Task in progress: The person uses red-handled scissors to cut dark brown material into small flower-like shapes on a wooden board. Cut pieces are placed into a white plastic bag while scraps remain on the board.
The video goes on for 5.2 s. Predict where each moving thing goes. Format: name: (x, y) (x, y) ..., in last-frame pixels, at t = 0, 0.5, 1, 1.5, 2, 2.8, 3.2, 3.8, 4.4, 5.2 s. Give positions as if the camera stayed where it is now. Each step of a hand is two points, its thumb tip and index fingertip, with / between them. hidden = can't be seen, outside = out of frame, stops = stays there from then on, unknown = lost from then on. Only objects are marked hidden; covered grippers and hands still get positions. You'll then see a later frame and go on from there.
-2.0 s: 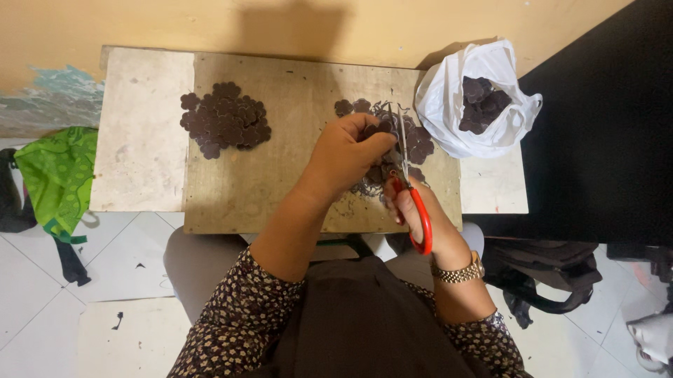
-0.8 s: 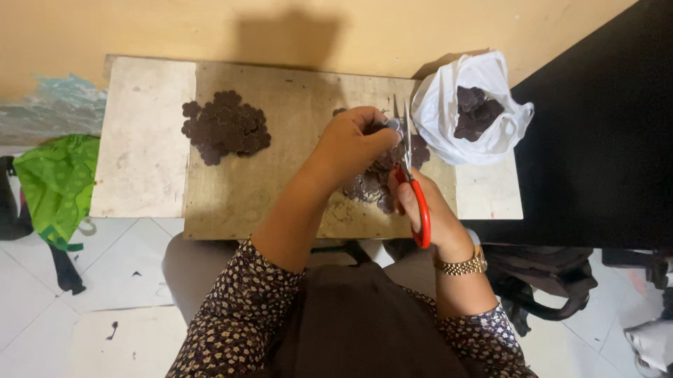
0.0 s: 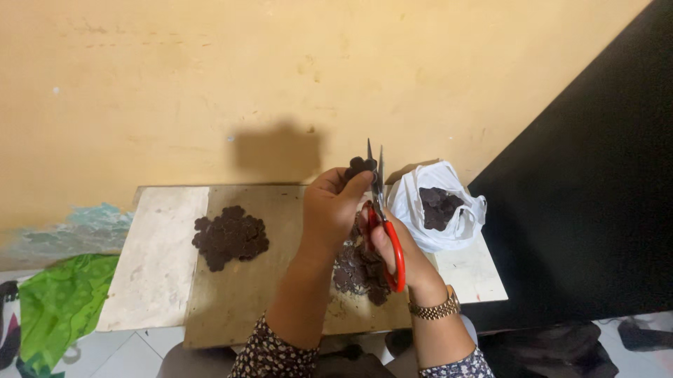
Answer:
red-handled scissors: (382, 216) (373, 230) (362, 237) (364, 242) stops
dark brown flower cutout: (362, 170) (356, 186) (343, 195) (343, 199) stops
left hand: (365, 174)/(365, 177) (360, 190)/(360, 200) (348, 199)/(349, 207) (348, 205)/(348, 210) stops
right hand: (378, 230)/(360, 225) (369, 244)/(354, 234) (354, 244)/(341, 246) (358, 256)/(345, 249) (358, 257)/(344, 252) (364, 258)/(345, 256) (364, 252)/(348, 258) (369, 254)/(355, 263) (359, 243)/(352, 254) (356, 257)/(353, 266)

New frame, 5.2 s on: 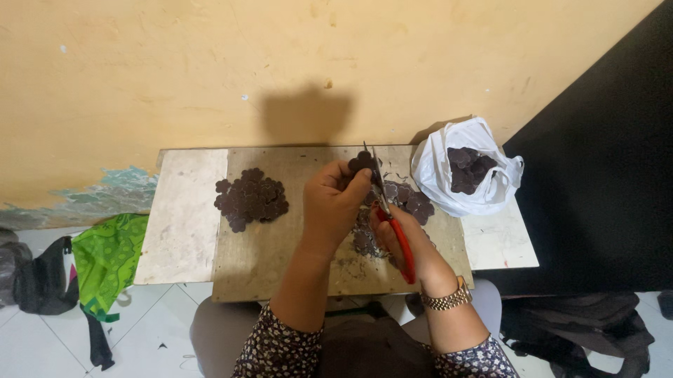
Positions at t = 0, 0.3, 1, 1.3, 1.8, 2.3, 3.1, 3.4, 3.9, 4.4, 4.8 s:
dark brown flower cutout: (363, 164) (362, 165) (365, 162) (369, 163) (368, 163) (371, 167) (372, 171) (374, 172) (373, 174) (382, 178) (383, 177)
left hand: (367, 171)/(369, 176) (365, 171)/(368, 177) (364, 169)/(366, 173) (368, 171)/(370, 177) (369, 170)/(370, 177) (371, 174)/(371, 181) (372, 178)/(374, 180) (375, 178)/(373, 176) (374, 181)/(373, 180) (382, 178)/(381, 178) (384, 181)/(383, 181)
right hand: (376, 222)/(373, 231) (376, 221)/(374, 230) (377, 217)/(376, 231) (379, 220)/(373, 228) (384, 219)/(374, 230) (374, 225)/(371, 227) (376, 227)/(373, 230) (388, 228)/(367, 223) (393, 229)/(371, 231) (399, 229)/(373, 222) (391, 222)/(378, 224)

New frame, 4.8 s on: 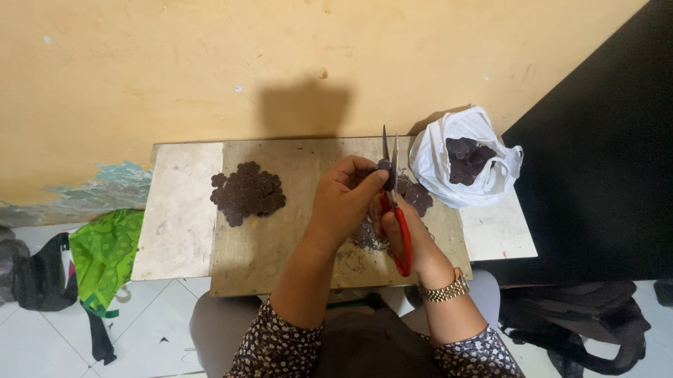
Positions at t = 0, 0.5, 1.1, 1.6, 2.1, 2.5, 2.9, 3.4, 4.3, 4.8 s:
dark brown flower cutout: (381, 169) (376, 169) (370, 170) (370, 169) (366, 167) (365, 167) (365, 167) (360, 165) (311, 178) (272, 184)
left hand: (382, 173)/(381, 173) (377, 174)/(376, 170) (371, 168)/(373, 170) (372, 166)/(372, 169) (371, 166)/(371, 168) (372, 166)/(370, 167) (372, 166)/(370, 168) (370, 166)/(367, 162) (316, 171)/(313, 167) (297, 175)/(256, 160)
right hand: (389, 215)/(376, 217) (386, 213)/(376, 216) (380, 208)/(376, 220) (383, 209)/(380, 224) (382, 210)/(381, 224) (382, 218)/(383, 229) (385, 211)/(382, 224) (383, 210)/(382, 226) (377, 226)/(392, 233) (377, 231)/(396, 233)

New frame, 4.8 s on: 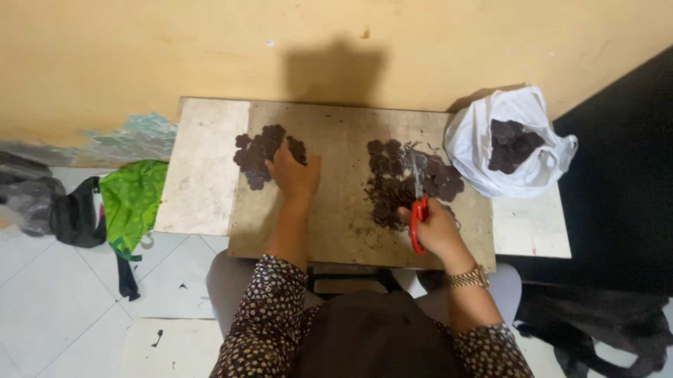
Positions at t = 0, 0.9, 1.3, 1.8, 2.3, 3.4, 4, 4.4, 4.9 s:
red-handled scissors: (419, 196) (408, 206) (409, 205) (407, 206) (405, 209) (408, 206) stops
dark brown flower cutout: (297, 151) (289, 170) stops
left hand: (322, 144)/(282, 124) (392, 212)/(387, 180) (402, 209)/(404, 181) (400, 211)/(402, 181) (399, 202)/(399, 185) (404, 191)/(397, 184) (401, 191)/(397, 181) (392, 185)/(390, 173) (392, 181)/(392, 178)
right hand: (400, 211)/(418, 216) (402, 210)/(418, 202) (403, 210)/(417, 200) (400, 212)/(418, 203) (400, 215)/(416, 209) (402, 212)/(418, 200) stops

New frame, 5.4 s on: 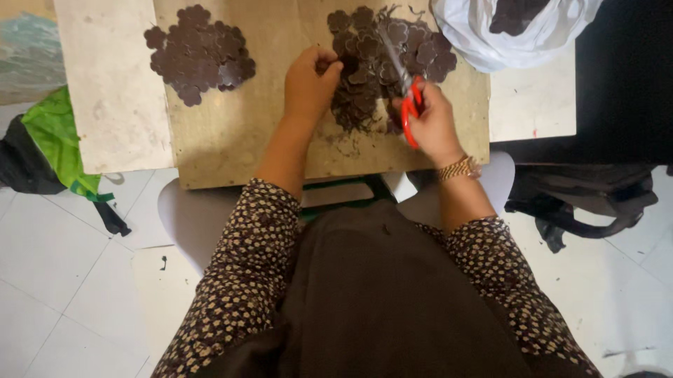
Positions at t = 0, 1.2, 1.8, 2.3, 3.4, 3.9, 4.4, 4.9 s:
red-handled scissors: (406, 84) (452, 41) outside (529, 11) (516, 32) (465, 51) (416, 69) (419, 65)
dark brown flower cutout: (336, 65) (383, 60) outside (419, 28) (411, 29) outside outside outside
left hand: (345, 53)/(336, 49) (372, 65)/(375, 51) (390, 5)/outside (390, 19)/(394, 11) (401, 47)/(396, 42) outside outside outside/(395, 1)
right hand: (397, 93)/(401, 81) (412, 59)/(412, 66) outside (440, 36)/(468, 31) (430, 47)/(462, 49) (400, 64)/(415, 60) (377, 91)/(379, 74) (396, 81)/(376, 67)

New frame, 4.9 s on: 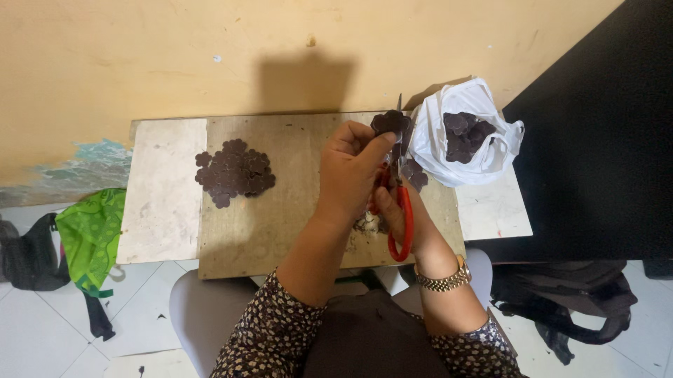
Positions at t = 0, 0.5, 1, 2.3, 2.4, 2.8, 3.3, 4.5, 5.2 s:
dark brown flower cutout: (390, 126) (389, 135) (387, 125) (380, 129) (378, 129) (375, 129) (374, 130) (386, 133) (386, 132)
left hand: (389, 136)/(378, 142) (389, 141)/(387, 140) (388, 131)/(387, 135) (381, 133)/(381, 137) (377, 132)/(380, 136) (374, 131)/(377, 135) (378, 132)/(376, 135) (389, 138)/(383, 130) (388, 137)/(380, 130)
right hand: (381, 190)/(366, 180) (390, 179)/(373, 178) (391, 180)/(372, 182) (398, 179)/(380, 193) (396, 182)/(379, 196) (394, 182)/(380, 198) (392, 183)/(386, 200) (400, 187)/(391, 200) (397, 188)/(388, 202)

